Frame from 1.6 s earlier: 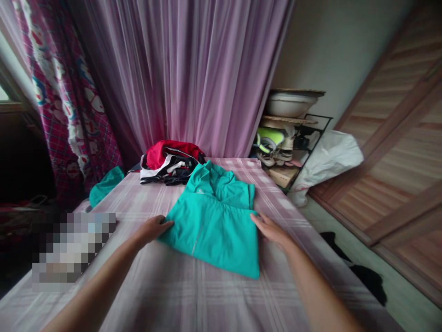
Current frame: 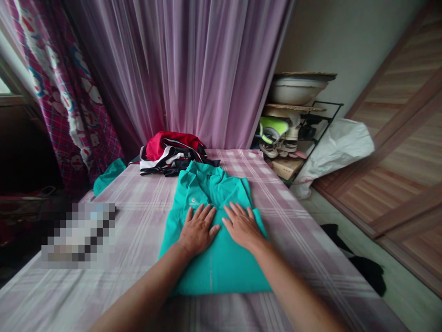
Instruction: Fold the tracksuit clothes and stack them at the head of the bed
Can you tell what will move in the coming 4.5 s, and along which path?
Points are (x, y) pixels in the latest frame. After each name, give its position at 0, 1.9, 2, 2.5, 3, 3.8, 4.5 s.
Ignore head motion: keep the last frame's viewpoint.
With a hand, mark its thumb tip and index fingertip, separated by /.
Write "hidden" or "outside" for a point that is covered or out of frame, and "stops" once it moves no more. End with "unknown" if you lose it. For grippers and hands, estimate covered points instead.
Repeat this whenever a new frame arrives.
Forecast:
teal tracksuit jacket: (213, 226) (204, 219) (205, 219) (205, 218) (204, 216) (209, 218) (208, 218)
left hand: (219, 226)/(217, 209) (182, 179)/(179, 173) (184, 175)/(182, 167) (193, 176)/(194, 173) (199, 197)/(200, 189) (220, 175)/(218, 174) (212, 178)/(211, 176)
right hand: (225, 214)/(224, 201) (238, 178)/(236, 178) (238, 178)/(236, 178) (236, 177)/(236, 177) (237, 175)/(237, 177) (249, 180)/(249, 179) (247, 179)/(248, 178)

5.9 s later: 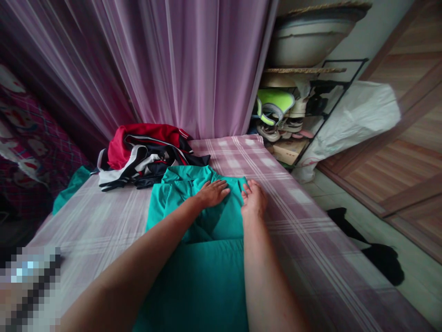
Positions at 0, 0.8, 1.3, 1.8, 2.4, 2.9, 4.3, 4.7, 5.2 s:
left hand: (230, 192)/(230, 185) (243, 198)/(244, 188) (177, 206)/(178, 191) (153, 193)/(158, 186) (172, 194)/(169, 193) (176, 191)/(178, 188) (179, 194)/(183, 191) (196, 225)/(199, 209) (195, 210)/(191, 191)
right hand: (252, 183)/(252, 180) (261, 185)/(261, 185) (256, 184)/(256, 184) (251, 183)/(251, 183) (249, 183)/(249, 183) (249, 181)/(249, 183) stops

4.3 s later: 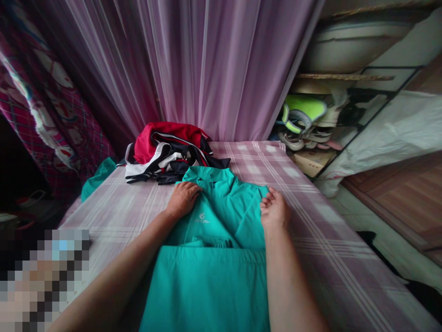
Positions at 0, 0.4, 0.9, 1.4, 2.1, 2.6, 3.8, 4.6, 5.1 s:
teal tracksuit jacket: (215, 247) (215, 247) (214, 246) (217, 245) (218, 247) (215, 249) (217, 260) (224, 277) (224, 272)
left hand: (199, 194)/(202, 191) (215, 228)/(217, 212) (214, 212)/(210, 192) (210, 214)/(208, 197) (206, 210)/(206, 198) (201, 203)/(205, 197) (242, 250)/(244, 233) (241, 249)/(243, 232) (225, 277)/(218, 241)
right hand: (271, 191)/(271, 190) (270, 191)/(270, 190) (270, 191)/(269, 190) (241, 189)/(239, 192) (238, 191)/(237, 194) (237, 192)/(237, 194) (247, 189)/(249, 191) (256, 204)/(252, 203) (251, 205)/(245, 203)

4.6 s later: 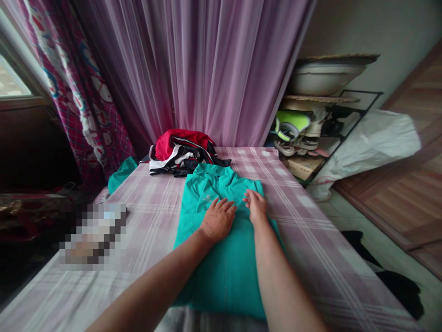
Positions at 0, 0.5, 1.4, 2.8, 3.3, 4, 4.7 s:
left hand: (237, 216)/(239, 207) (225, 233)/(220, 213) (214, 235)/(214, 215) (179, 223)/(178, 220) (163, 283)/(167, 284) (169, 296)/(172, 288) (165, 296)/(168, 266)
right hand: (249, 189)/(247, 190) (246, 189)/(242, 189) (250, 227)/(245, 217) (267, 222)/(268, 218) (271, 221)/(272, 221) (274, 227)/(279, 223) (273, 229)/(270, 222)

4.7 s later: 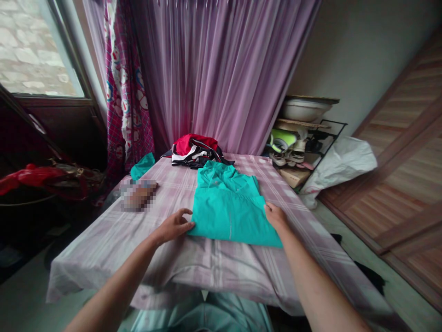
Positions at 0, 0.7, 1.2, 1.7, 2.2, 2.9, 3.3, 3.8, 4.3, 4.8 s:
left hand: (195, 223)/(192, 216) (195, 239)/(203, 222) (196, 219)/(201, 213) unknown
right hand: (264, 205)/(261, 203) (269, 235)/(262, 225) (278, 231)/(267, 216) (275, 180)/(278, 173) (244, 184)/(246, 176) (241, 191)/(245, 186) (257, 193)/(262, 189) (254, 202)/(257, 205) (253, 196)/(258, 192) (226, 183)/(227, 179)

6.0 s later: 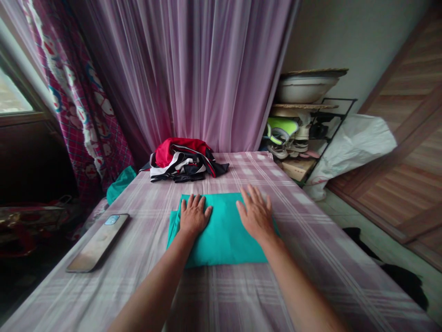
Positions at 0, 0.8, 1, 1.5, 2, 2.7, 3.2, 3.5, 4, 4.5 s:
teal tracksuit jacket: (220, 230) (220, 231) (219, 231) (251, 143) (253, 162) stops
red, black and white tracksuit jacket: (184, 160) (184, 160) (184, 160) (184, 160) (184, 160) (184, 160) (184, 162) (190, 172) (208, 185) (209, 185)
left hand: (210, 207)/(204, 197) (180, 223)/(169, 218) (182, 216)/(179, 209) (224, 139)/(218, 132) (212, 179)/(214, 171) (166, 166)/(165, 168) (193, 197)/(199, 197) (209, 217)/(215, 215) (174, 209)/(181, 194) (182, 212)/(189, 195)
right hand: (238, 203)/(239, 190) (259, 221)/(264, 224) (256, 216)/(255, 212) (281, 129)/(288, 123) (249, 176)/(252, 169) (248, 187)/(247, 185) (235, 192)/(232, 181) (217, 212)/(209, 208) (281, 207)/(272, 197) (235, 217)/(229, 221)

